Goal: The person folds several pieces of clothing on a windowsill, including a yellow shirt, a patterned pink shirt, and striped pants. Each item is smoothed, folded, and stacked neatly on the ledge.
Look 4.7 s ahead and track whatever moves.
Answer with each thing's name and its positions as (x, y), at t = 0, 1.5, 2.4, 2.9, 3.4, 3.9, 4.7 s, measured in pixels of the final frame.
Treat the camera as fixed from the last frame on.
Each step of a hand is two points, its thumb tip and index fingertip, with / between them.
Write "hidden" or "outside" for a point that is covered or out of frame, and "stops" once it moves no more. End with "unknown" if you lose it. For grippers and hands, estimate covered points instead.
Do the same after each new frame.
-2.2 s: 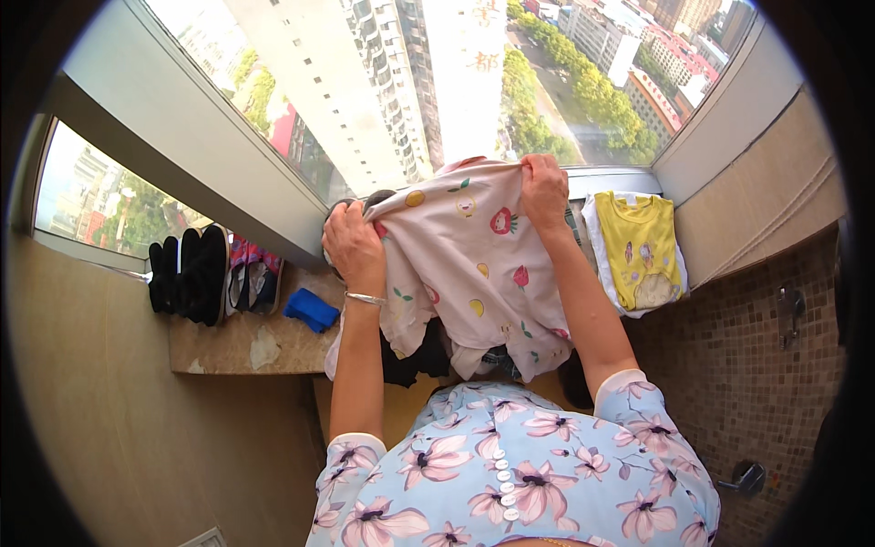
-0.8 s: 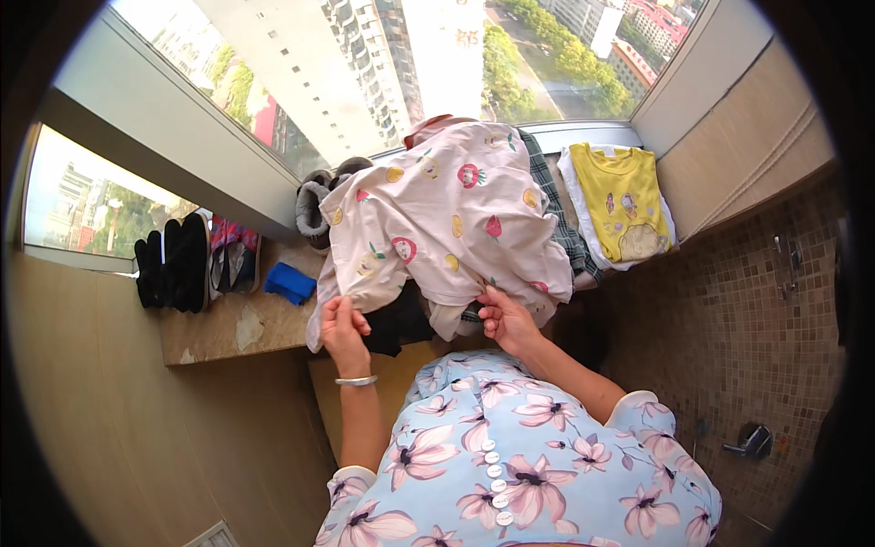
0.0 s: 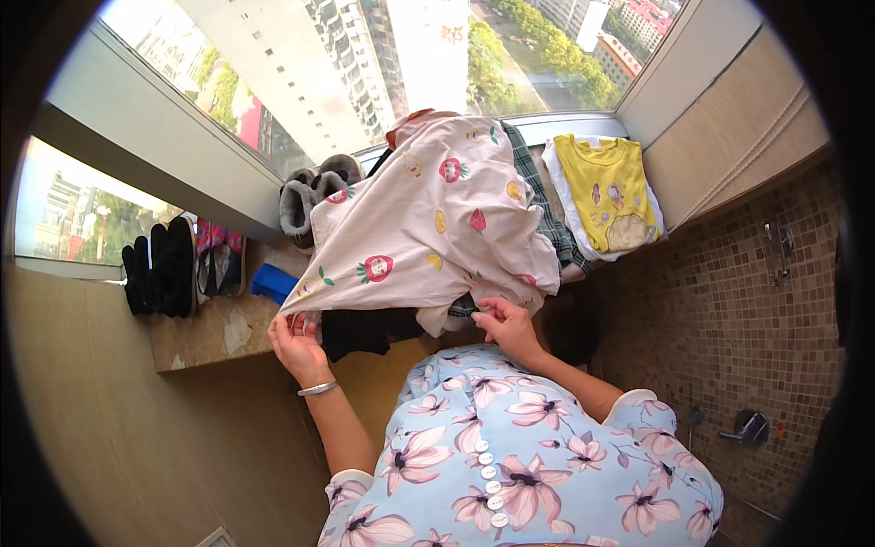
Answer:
pale pink fruit-print shirt: (431, 226) (409, 243) (407, 250) (416, 243) (421, 245) (417, 233) (419, 232)
left hand: (277, 317)/(280, 315) (346, 332)/(343, 321) (317, 367)/(314, 364) (312, 361)/(306, 359) (324, 346)/(318, 342) (326, 297)/(318, 292) (322, 301)/(318, 297)
right hand: (476, 308)/(481, 303) (476, 314)/(474, 303) (508, 315)/(509, 312) (531, 292)/(528, 284) (534, 301)/(538, 292) (507, 228)/(514, 219) (356, 284)/(361, 282)

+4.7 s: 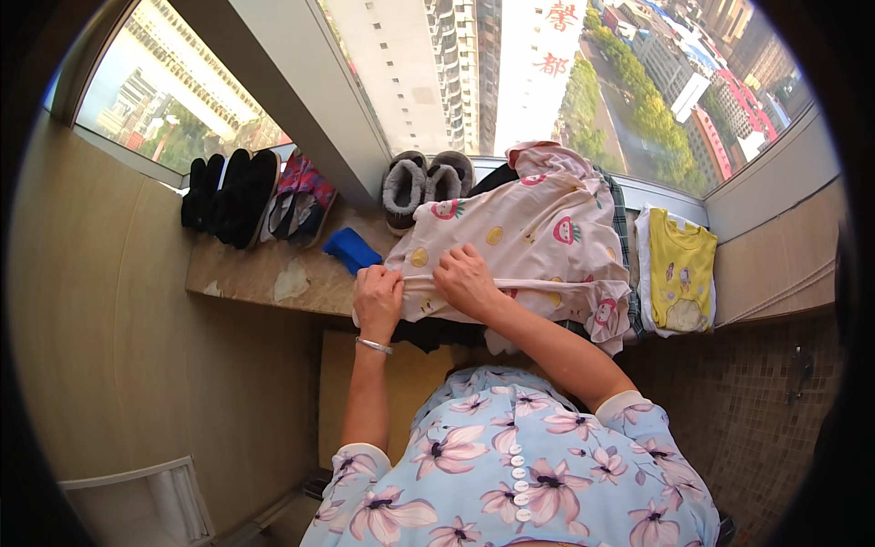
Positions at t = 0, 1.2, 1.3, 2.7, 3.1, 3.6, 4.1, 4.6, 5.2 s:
left hand: (398, 283)/(396, 278) (430, 258)/(418, 255) (430, 253)/(418, 252) (444, 227)/(447, 221) (415, 210)/(413, 206) (402, 199)/(396, 198) (397, 187)/(397, 181) (407, 178)/(405, 172) (399, 263)/(400, 250)
right hand: (438, 279)/(443, 279) (535, 239)/(536, 232) (536, 236)/(537, 229) (558, 218)/(551, 212) (570, 217)/(568, 208) (572, 213)/(567, 209) (583, 181)/(585, 175) (596, 186)/(600, 182) (591, 261)/(598, 248)

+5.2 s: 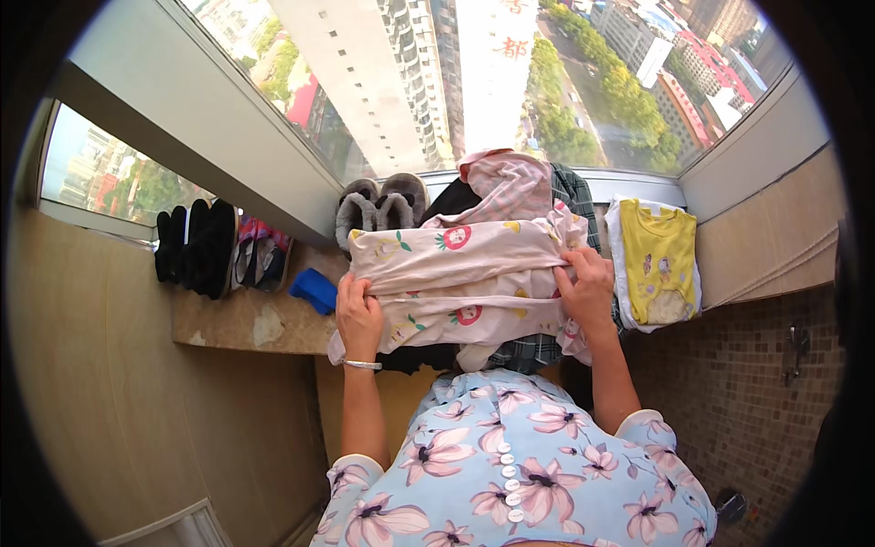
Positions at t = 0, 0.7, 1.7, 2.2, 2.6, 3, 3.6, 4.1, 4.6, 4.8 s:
pale pink fruit-print shirt: (462, 280) (450, 283) (478, 275) (479, 266) (501, 265) (492, 266) (522, 275) (518, 285) (461, 279) (473, 281)
left hand: (364, 297)/(364, 284) (341, 225)/(337, 229) (400, 279)/(395, 259) (573, 254)/(570, 245) (564, 285)/(565, 278) (568, 284)/(567, 276) (583, 218)/(586, 218) (559, 247)/(563, 223) (520, 298)/(520, 268) (451, 289)/(442, 269)
right hand: (560, 272)/(566, 258) (465, 284)/(459, 261) (541, 271)/(554, 253) (577, 237)/(583, 240) (589, 273)/(589, 276) (583, 249)/(582, 259) (590, 267)/(586, 277) (582, 258)/(584, 269) (553, 295)/(560, 263) (520, 304)/(525, 275)

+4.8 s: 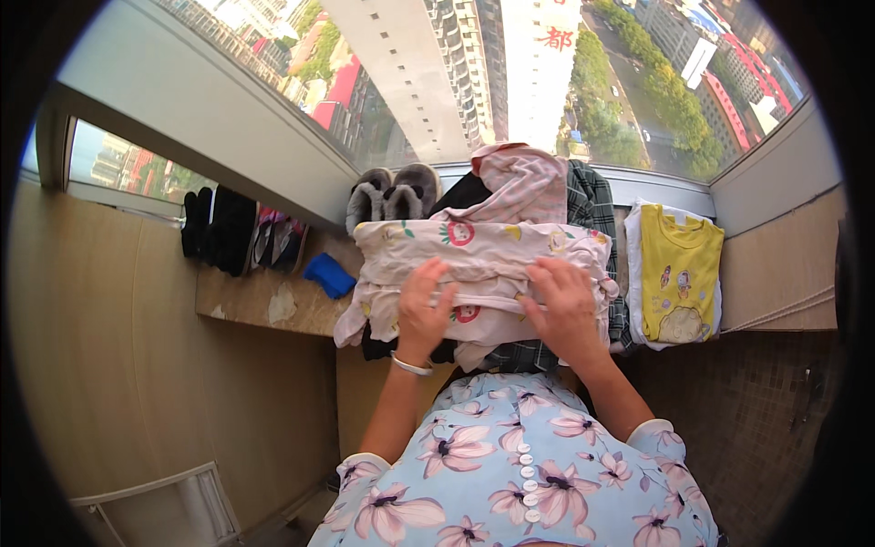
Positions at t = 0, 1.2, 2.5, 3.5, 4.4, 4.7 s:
pale pink fruit-print shirt: (472, 280) (480, 269) (537, 298) (559, 303) (565, 241) (532, 283)
left hand: (451, 287)/(442, 266) (367, 233)/(367, 221) (491, 293)/(480, 293) (477, 320)/(465, 314) (441, 270)/(442, 255) (468, 353)/(473, 344)
right hand: (517, 308)/(524, 278) (409, 310)/(403, 299) (513, 256)/(510, 233) (642, 233)/(641, 227) (650, 296)/(661, 301) (586, 369)/(587, 367)

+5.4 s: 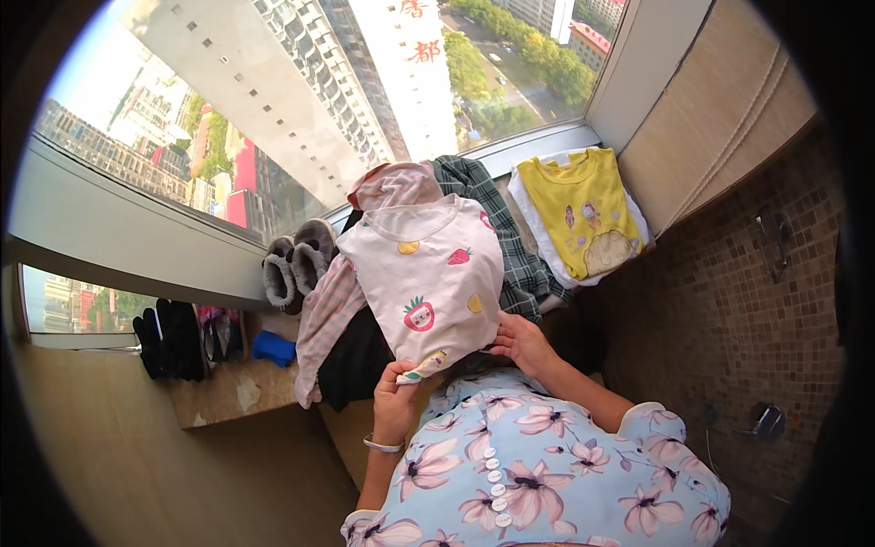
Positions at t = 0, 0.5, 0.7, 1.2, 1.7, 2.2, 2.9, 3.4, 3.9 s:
pale pink fruit-print shirt: (427, 280) (432, 282) (432, 283) (438, 291) (529, 201) (576, 210) stops
left hand: (410, 378)/(410, 362) (396, 328)/(394, 316) (388, 332)/(391, 330) (401, 341)/(403, 330) (453, 188)/(459, 171) (561, 244)/(558, 240) (577, 252)/(562, 212) (587, 255)/(566, 213) (453, 319)/(441, 306)
right hand: (498, 310)/(489, 316) (501, 305)/(502, 308) (507, 302)/(506, 305) (490, 312)/(485, 304) (597, 157)/(586, 156) (626, 224)/(625, 217) (612, 208)/(626, 185) (580, 205)/(594, 182) (446, 272)/(443, 240)

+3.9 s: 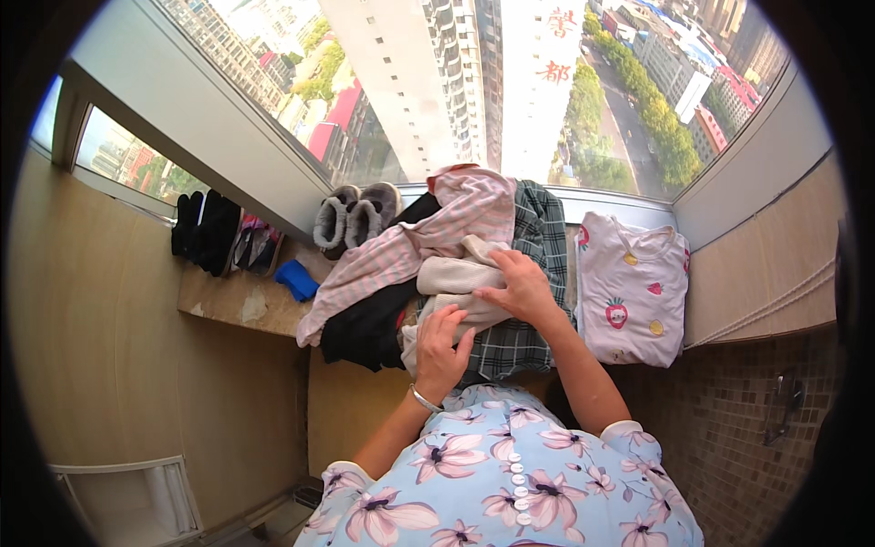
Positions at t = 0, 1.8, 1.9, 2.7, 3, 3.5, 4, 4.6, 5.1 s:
pink striped collared top: (437, 230) (421, 388) (421, 395) (338, 469) (301, 468) (303, 458) (331, 455) (328, 434) (344, 443)
left hand: (470, 333)/(464, 316) (383, 448)/(386, 438) (385, 453)/(386, 445) (260, 486)/(263, 486) (249, 490)/(249, 492) (264, 476)/(262, 474) (292, 457)/(291, 451) (272, 465)/(272, 461) (328, 500)/(326, 487)
right hand: (483, 287)/(494, 257) (425, 384)/(417, 373) (421, 392)/(417, 383) (324, 477)/(311, 459) (277, 486)/(260, 474) (265, 490)/(269, 476) (276, 483)/(277, 478) (326, 440)/(329, 431) (325, 474)/(317, 457)

